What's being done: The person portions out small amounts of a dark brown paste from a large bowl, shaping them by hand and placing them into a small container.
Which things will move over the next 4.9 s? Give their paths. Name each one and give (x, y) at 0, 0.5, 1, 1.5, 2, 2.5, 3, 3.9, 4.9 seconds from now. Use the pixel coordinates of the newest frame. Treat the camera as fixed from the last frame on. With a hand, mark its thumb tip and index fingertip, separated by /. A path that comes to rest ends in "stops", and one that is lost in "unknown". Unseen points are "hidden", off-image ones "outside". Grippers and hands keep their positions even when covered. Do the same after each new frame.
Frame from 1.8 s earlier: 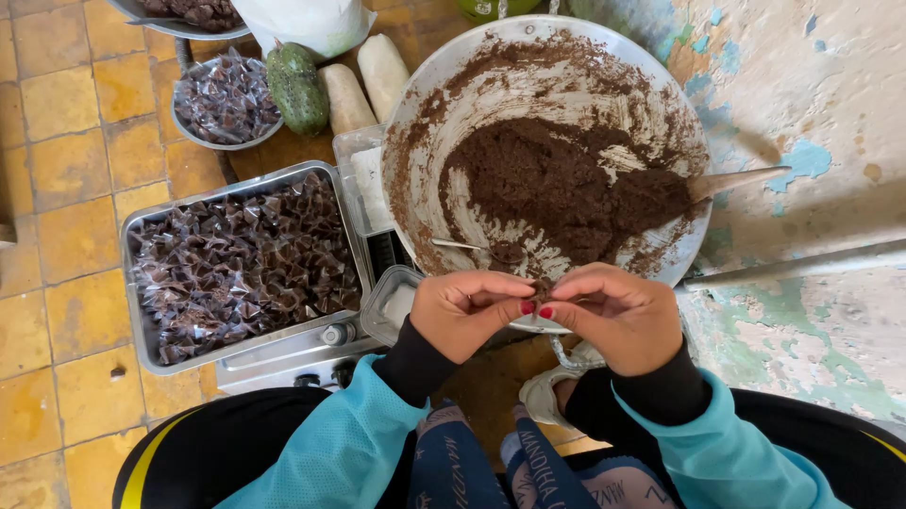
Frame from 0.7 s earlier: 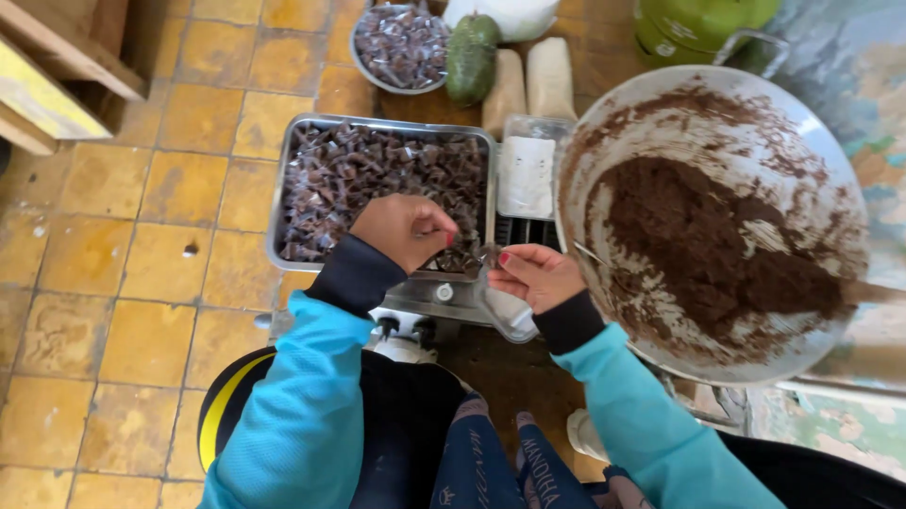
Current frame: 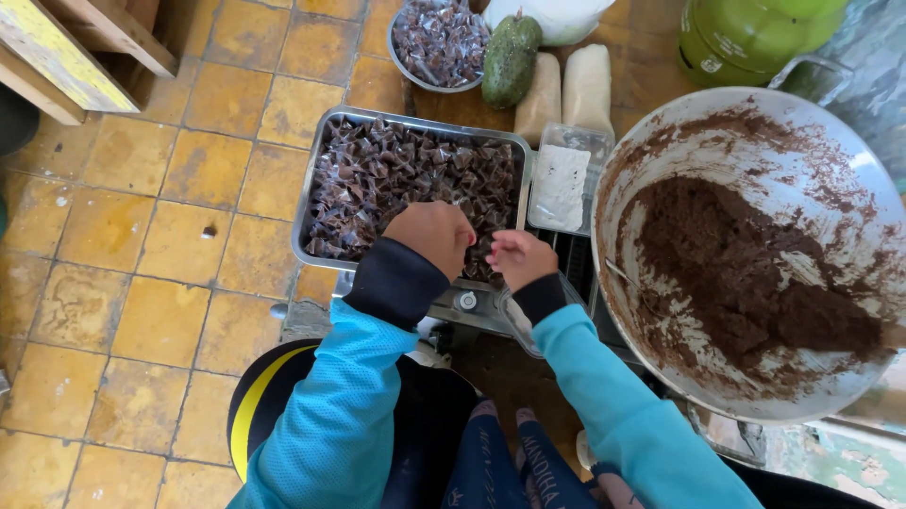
clear plastic wrapper: hidden hidden hidden hidden (533, 304) (554, 309) (666, 341) (616, 348) (605, 347)
clear plastic wrapper: hidden hidden hidden hidden hidden hidden (637, 333) (555, 306) (546, 317)
left hand: (466, 231)/(466, 237) (485, 259)/(471, 258) (496, 305)/(493, 299) (506, 324)/(503, 316) (511, 314)/(514, 296) (573, 286)/(568, 281) (648, 310)/(641, 319) (554, 303)/(552, 298) (541, 308)/(532, 302)
right hand: (499, 251)/(495, 236) (542, 310)/(539, 303) (530, 321)/(538, 304) (527, 311)/(531, 311) (541, 296)/(535, 290) (622, 283)/(581, 298) (674, 310)/(675, 337) (639, 361)/(632, 356) (624, 363)/(619, 355)

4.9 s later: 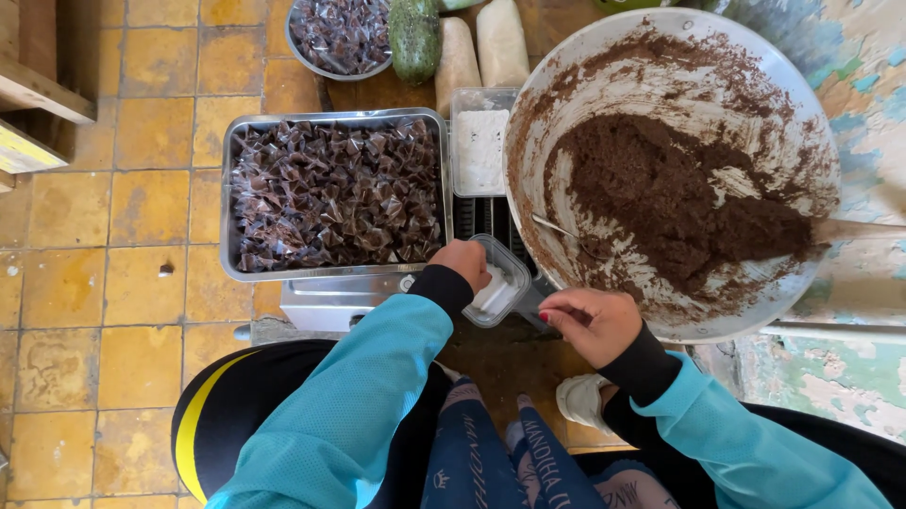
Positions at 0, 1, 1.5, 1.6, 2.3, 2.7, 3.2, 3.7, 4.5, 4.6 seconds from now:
metal spoon: (563, 233) (563, 233) (563, 233) (563, 233) (673, 249) (702, 280) (698, 271) (675, 257) (699, 266) (702, 266)
clear plastic wrapper: (529, 304) (522, 277) (571, 284) (554, 272) (588, 246) (622, 271) (607, 273) (590, 257) (614, 243) (623, 244)
left hand: (483, 278)/(474, 274) (491, 251)/(492, 247) (549, 273)/(552, 279) (531, 257)/(536, 266) (568, 243)/(566, 244) (607, 259)/(606, 257) (596, 265)/(597, 258) (570, 258)/(580, 247) (585, 253)/(606, 236) (591, 253)/(615, 238)
right hand: (549, 316)/(544, 309) (556, 295)/(544, 292) (596, 285)/(590, 288) (587, 267)/(583, 263) (684, 245)/(678, 245) (713, 281)/(710, 271) (706, 279)/(698, 265) (688, 263)/(680, 256) (758, 258)/(733, 260) (763, 258)/(738, 262)

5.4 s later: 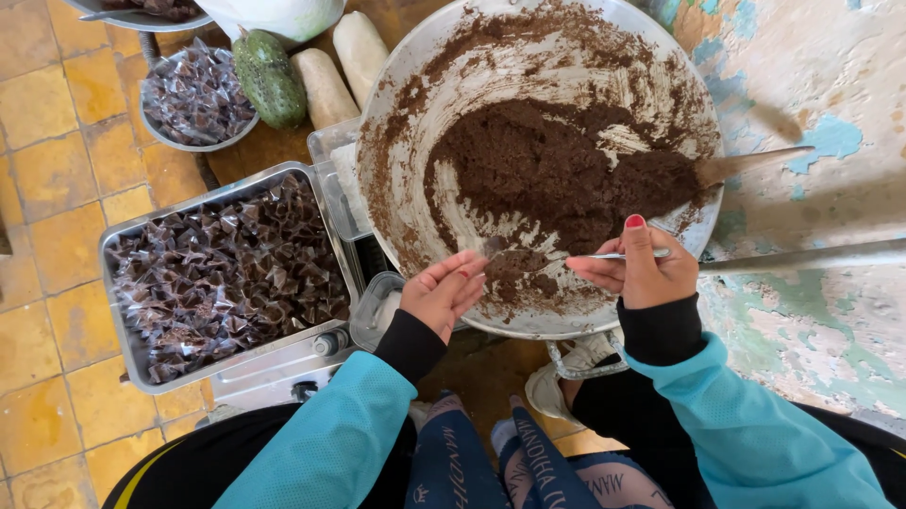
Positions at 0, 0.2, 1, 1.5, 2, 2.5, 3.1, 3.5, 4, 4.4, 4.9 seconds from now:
metal spoon: (578, 257) (580, 258) (538, 266) (564, 250) (498, 282) (534, 267) (522, 286) (504, 296) (521, 295) (550, 285) (558, 273)
clear plastic wrapper: (484, 252) (476, 254) (461, 249) (458, 254) (466, 257) (480, 259) (485, 262) (491, 261) (495, 263) (493, 263) (459, 247)
left hand: (460, 272)/(471, 256) (460, 275)/(469, 259) (448, 270)/(454, 251) (443, 264)/(447, 244) (455, 269)/(461, 248) (467, 277)/(474, 260) (468, 273)/(473, 251) (477, 280)/(481, 254) (478, 280)/(485, 255) (472, 278)/(477, 251) (443, 263)/(449, 238)
right hand: (637, 219)/(614, 251) (643, 222)/(617, 249) (544, 265)/(540, 273) (614, 235)/(591, 260) (529, 324)/(527, 317) (606, 263)/(577, 287) (554, 305)/(551, 290) (547, 334)/(529, 318) (553, 314)/(544, 298) (602, 278)/(581, 260) (564, 271)/(557, 250)

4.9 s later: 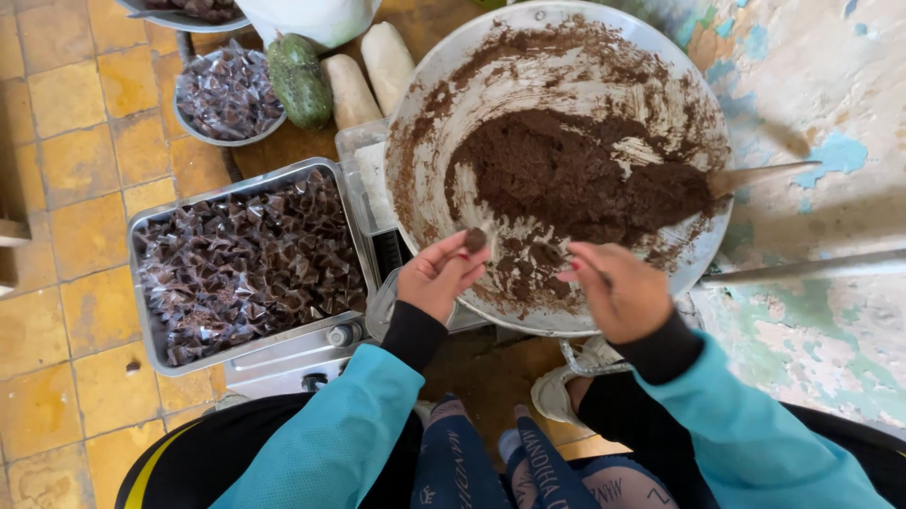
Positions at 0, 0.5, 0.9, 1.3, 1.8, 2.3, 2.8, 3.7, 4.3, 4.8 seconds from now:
metal spoon: (578, 262) (560, 264) (577, 239) (531, 272) (527, 279) (557, 298) (521, 313) (539, 306) (556, 289) (524, 311)
clear plastic wrapper: (476, 243) (477, 245) (476, 246) (496, 258) stops
left hand: (460, 257)/(467, 234) (461, 261)/(466, 239) (462, 260)/(466, 237) (479, 271)/(485, 248) (479, 271)/(483, 251) (481, 270)/(486, 249) (479, 266)/(488, 246) (480, 270)/(494, 250) (477, 267)/(486, 241) (476, 270)/(488, 245)
right hand: (580, 265)/(573, 245) (553, 274)/(547, 262) (615, 247)/(601, 239) (550, 304)/(538, 274) (593, 273)/(581, 250) (588, 284)/(574, 261) (585, 294)/(570, 270) (602, 308)/(585, 285) (596, 291)/(581, 267) (509, 364)/(518, 333)

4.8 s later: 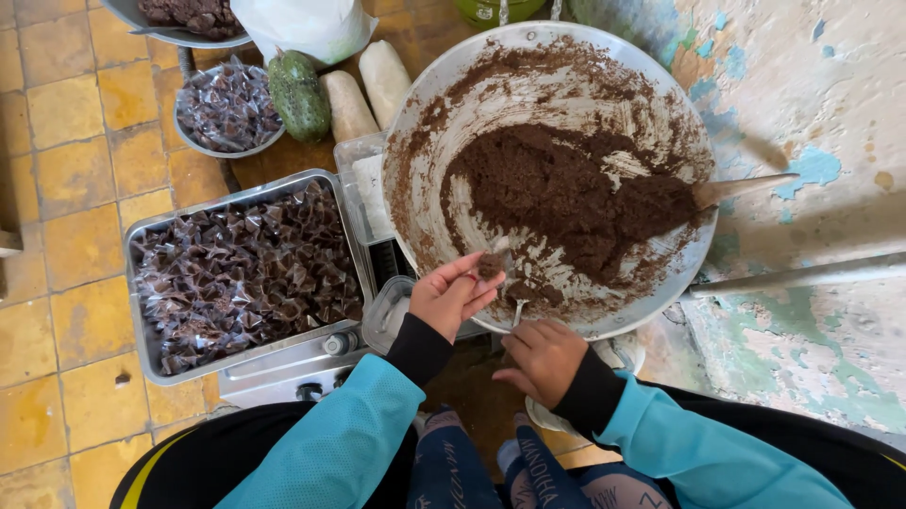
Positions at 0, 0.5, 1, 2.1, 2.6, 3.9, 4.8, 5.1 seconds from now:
metal spoon: (518, 311) (504, 327) (504, 327) (504, 327) (504, 327) hidden hidden hidden
clear plastic wrapper: (491, 266) (511, 277) (518, 286) (525, 295) (523, 291) (525, 292) (515, 292) (512, 289)
left hand: (472, 277)/(483, 253) (483, 281)/(500, 267) (493, 289)/(511, 276) (520, 314)/(521, 286) (508, 290)/(521, 279) (510, 296)/(525, 280) (499, 286)/(515, 276) (491, 276)/(508, 274)
right hand: (504, 370)/(513, 339) (545, 289)/(550, 262) (551, 294)/(542, 287) (535, 296)/(543, 290) (524, 314)/(528, 265) (540, 298)/(543, 272) (536, 300)/(538, 275) (545, 302)/(541, 269)

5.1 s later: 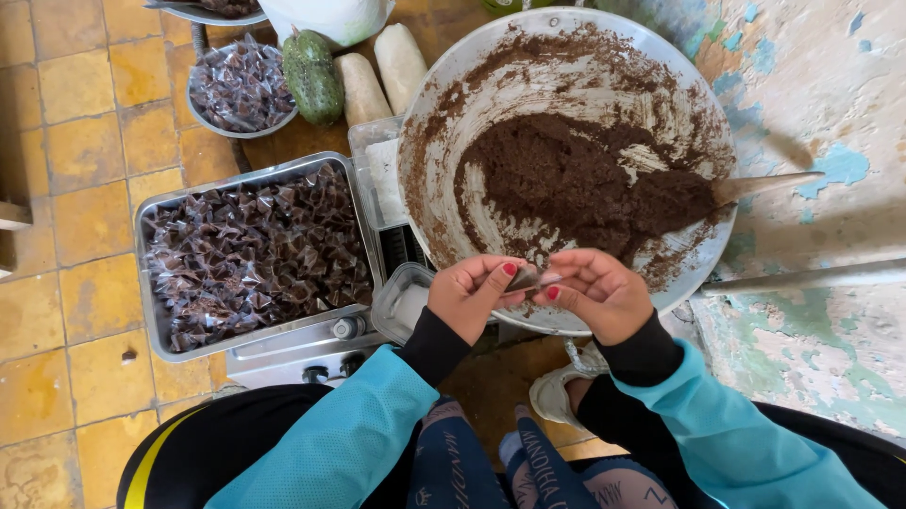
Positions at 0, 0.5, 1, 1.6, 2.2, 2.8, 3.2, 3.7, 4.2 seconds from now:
clear plastic wrapper: (527, 280) (534, 291) (534, 295) (533, 301) (533, 304) (526, 305) (527, 304) (533, 286) (539, 289)
left hand: (506, 267)/(523, 265) (516, 277)/(530, 279) (518, 282)/(529, 281) (521, 287)/(530, 289) (519, 289)/(527, 298) (517, 287)/(527, 295) (518, 286)/(530, 295) (515, 283)/(522, 274) (520, 284)/(527, 254)
right hand: (560, 294)/(557, 261) (559, 296)/(548, 290) (557, 300)/(545, 300) (554, 302)/(545, 293) (545, 310)/(547, 299) (543, 312)/(533, 295) (544, 316)/(543, 300) (533, 315)/(545, 288) (565, 290)/(550, 274)

